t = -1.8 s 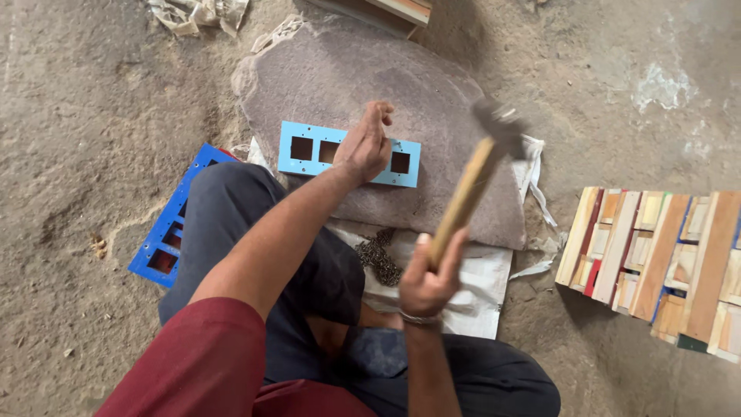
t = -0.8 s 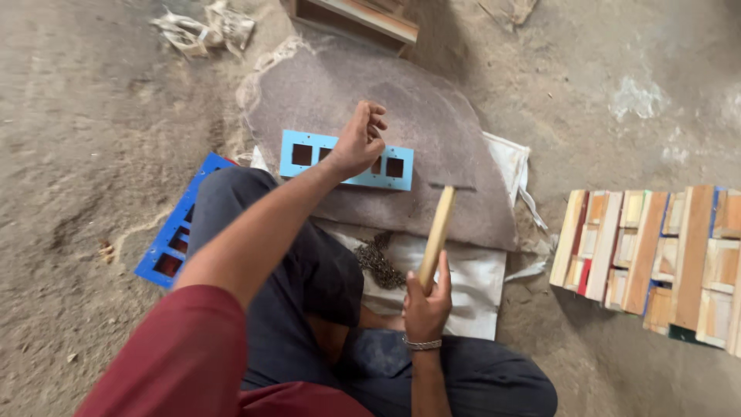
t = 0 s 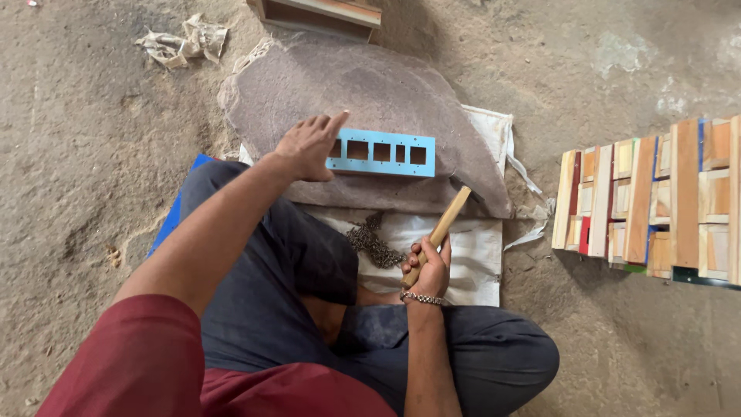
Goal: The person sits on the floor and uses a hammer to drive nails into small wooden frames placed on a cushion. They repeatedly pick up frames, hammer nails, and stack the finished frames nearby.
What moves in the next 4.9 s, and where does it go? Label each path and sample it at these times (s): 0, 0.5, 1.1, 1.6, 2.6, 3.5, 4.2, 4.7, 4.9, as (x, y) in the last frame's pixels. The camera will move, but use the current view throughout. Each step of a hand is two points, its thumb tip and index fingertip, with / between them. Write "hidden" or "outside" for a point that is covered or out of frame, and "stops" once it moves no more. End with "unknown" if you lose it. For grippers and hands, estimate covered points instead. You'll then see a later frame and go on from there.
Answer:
hammer with wooden handle: (447, 220) (454, 216) (400, 151) (432, 191) (438, 220) (438, 220) (444, 218) (373, 175) (368, 167)
wooden box with light blue faceplate: (370, 152) (387, 160) (386, 161) (379, 158) (362, 146) stops
left hand: (324, 176)/(341, 111) (333, 173)/(336, 130) (346, 157)/(333, 114) (344, 150)/(325, 108) (386, 260)/(384, 253) (325, 118)/(329, 118) (335, 127)/(338, 126) (335, 125)/(341, 124) (333, 125)/(341, 119)
right hand: (426, 238)/(438, 224) (421, 245)/(455, 231) (381, 234)/(408, 197) (409, 247)/(441, 215) (420, 240)/(435, 222) (422, 242)/(437, 225) (419, 247)/(450, 228) (365, 231)/(387, 193) (362, 223)/(382, 184)

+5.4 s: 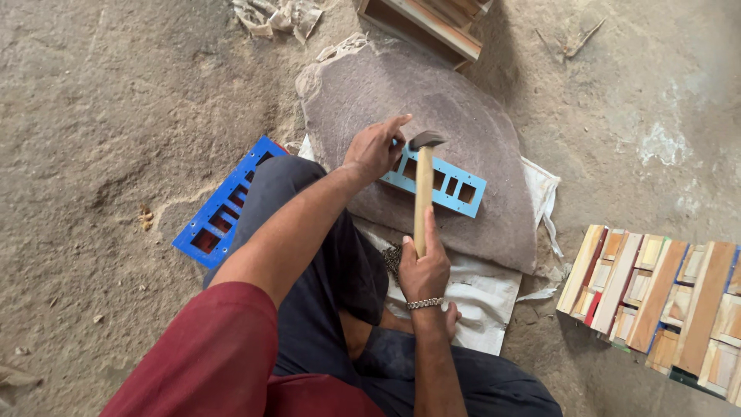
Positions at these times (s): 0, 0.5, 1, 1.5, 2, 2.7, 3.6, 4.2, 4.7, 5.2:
hammer with wooden handle: (424, 188) (428, 186) (436, 189) (421, 213) (422, 195) (456, 268) (477, 267) (471, 264) (466, 262) (452, 264)
wooden box with light blue faceplate: (431, 178) (431, 178) (428, 177) (428, 177) (430, 179) (434, 197) outside outside stops
left hand: (402, 145)/(413, 114) (401, 146)/(407, 111) (391, 142)/(399, 105) (389, 137)/(393, 110) (387, 138)/(392, 114) (394, 207)/(415, 163) outside outside (429, 93)/(433, 91) (402, 31)/(416, 9)
right hand: (407, 238)/(432, 205) (407, 238)/(435, 205) (419, 240)/(451, 206) (417, 219)/(444, 194) (401, 242)/(426, 213) (434, 278)/(457, 271) (459, 272)/(477, 264) (456, 272)/(466, 262) (440, 271)/(450, 264) (424, 270)/(440, 272)

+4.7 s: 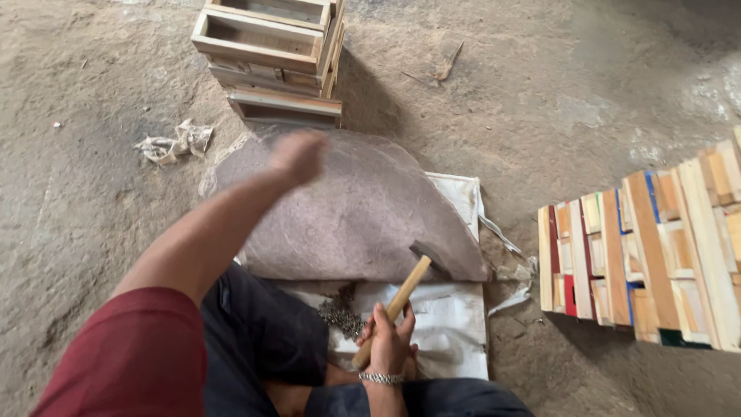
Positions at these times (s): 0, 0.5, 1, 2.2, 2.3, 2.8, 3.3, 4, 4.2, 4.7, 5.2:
open plain wooden frame: (285, 110) (287, 110) (271, 108) (294, 224) (294, 224) (294, 224) (294, 224) (294, 224) (294, 224) (300, 220) (303, 217)
left hand: (314, 151)/(321, 148) (286, 115)/(291, 95) (280, 113)/(284, 98) (373, 372)/(359, 361) (376, 374)/(361, 363) (383, 386)/(367, 374) (381, 399)/(367, 386) (378, 400)/(360, 384) (363, 401)/(340, 383) (295, 224)/(292, 188) (296, 240)/(300, 192)
right hand: (378, 305)/(398, 296) (374, 311)/(403, 309) (373, 312)/(400, 306) (398, 301)/(406, 289) (402, 301)/(406, 289) (407, 305)/(411, 293) (420, 297)/(416, 291) (393, 310)/(394, 302) (395, 313)/(405, 299) (388, 304)/(388, 304) (393, 302)/(393, 303)

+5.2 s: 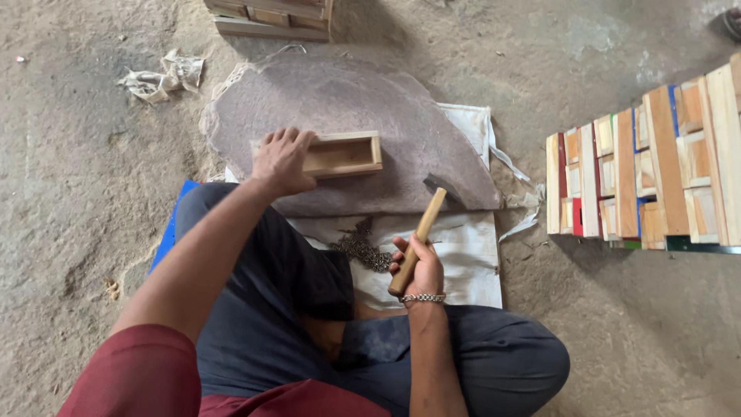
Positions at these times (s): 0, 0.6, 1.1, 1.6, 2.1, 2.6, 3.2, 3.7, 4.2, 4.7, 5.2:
hammer with wooden handle: (425, 227) (291, 140) (335, 178) outside (201, 165) (306, 232) (321, 229) (325, 227) (339, 214) (368, 195) (324, 152)
open plain wooden frame: (318, 155) (321, 150) (320, 149) (355, 149) (361, 148) (344, 138) stops
dark blue faceplate with cutouts: (174, 226) (174, 226) (174, 226) (174, 226) (174, 226) (174, 226) (190, 239) (170, 223) (162, 192) (138, 136) (343, 134)
stack of faceplates with red top: hidden hidden hidden hidden hidden hidden hidden (183, 220) (160, 197) stops
left hand: (311, 180)/(312, 129) (318, 159)/(332, 129) (319, 162)/(333, 121) (308, 170)/(299, 147) (319, 168)/(306, 154) (177, 159)/(157, 154) (203, 262)/(173, 264) (181, 235)/(155, 235) (185, 211)/(139, 199) (170, 168)/(135, 160) (347, 164)/(335, 109)
right hand: (415, 234)/(414, 236) (410, 236)/(443, 202) (394, 245)/(420, 214) (359, 235)/(381, 199) (349, 238)/(369, 201) (417, 218)/(426, 200) (419, 221)/(427, 203) (416, 223)/(425, 206) (411, 229)/(438, 208) (406, 228)/(439, 208) (410, 220)/(456, 197)

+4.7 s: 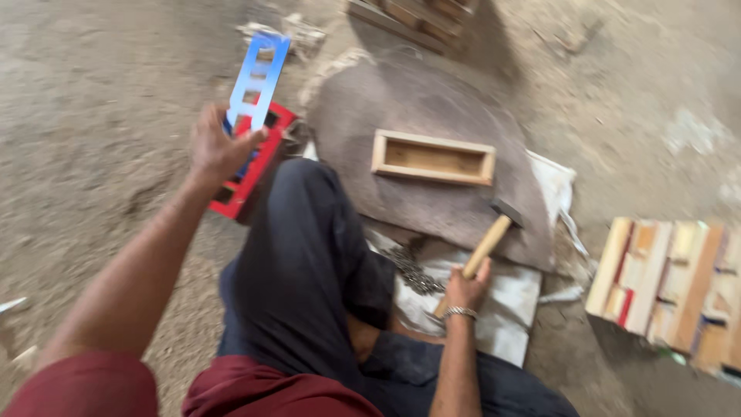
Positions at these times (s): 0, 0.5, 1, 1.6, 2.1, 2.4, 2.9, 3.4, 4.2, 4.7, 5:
hammer with wooden handle: (486, 247) (500, 214) (472, 195) (472, 195) (472, 195) (472, 195) (472, 195) (472, 195) (524, 276) (545, 280) (547, 275)
open plain wooden frame: (433, 158) (433, 158) (431, 166) (410, 174) (409, 172) stops
dark blue faceplate with cutouts: (252, 95) (439, 157) (432, 158) (412, 165) stops
left hand: (265, 133)/(235, 113) (429, 185)/(437, 130) (385, 167)/(371, 151) (355, 171)/(371, 109) (360, 164)/(373, 123) (369, 174)/(375, 102) (379, 154)/(360, 141) (383, 138)/(366, 111) (415, 278)/(414, 280) (412, 279)/(412, 281) (422, 277)/(418, 272)
right hand: (454, 261)/(492, 252) (468, 258)/(522, 253) (461, 189)/(505, 156) (443, 217)/(476, 157) (452, 208)/(465, 156) (444, 218)/(478, 159) (431, 213)/(484, 188) (442, 233)/(496, 211) (449, 288)/(477, 281) (451, 285)/(474, 277) (449, 286)/(467, 276)

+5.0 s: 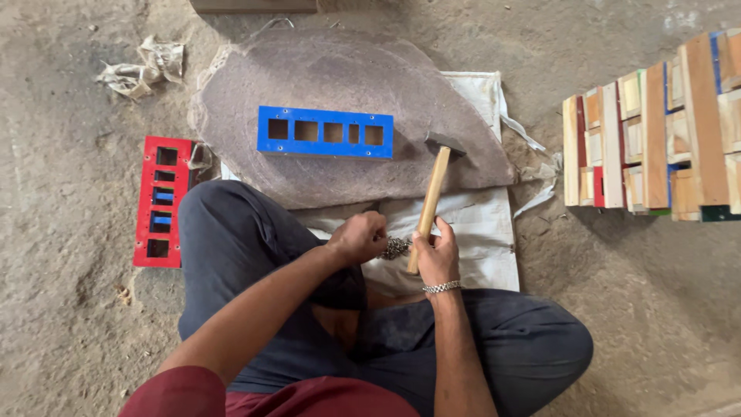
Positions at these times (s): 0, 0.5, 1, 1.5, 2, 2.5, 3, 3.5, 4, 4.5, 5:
hammer with wooden handle: (433, 195) (439, 184) (439, 150) (425, 116) (352, 57) (324, 54) (314, 34) outside (275, 56) (300, 80) (259, 133)
left hand: (386, 237)/(381, 235) (362, 127)/(362, 123) (369, 118)/(371, 113) (374, 124)/(376, 119) (373, 120)/(375, 103) (373, 118)/(369, 86) (373, 122)/(365, 87) (366, 121)/(358, 89) (359, 117)/(356, 96) (360, 115)/(356, 96) (361, 100)/(352, 70)
right hand: (415, 234)/(432, 217) (407, 231)/(422, 216) (401, 229)/(414, 212) (431, 212)/(423, 208) (402, 213)/(425, 183) (399, 204)/(415, 171) (402, 201)/(417, 171) (412, 197)/(437, 161) (400, 200)/(418, 174) (396, 207)/(413, 183) (423, 225)/(444, 189)

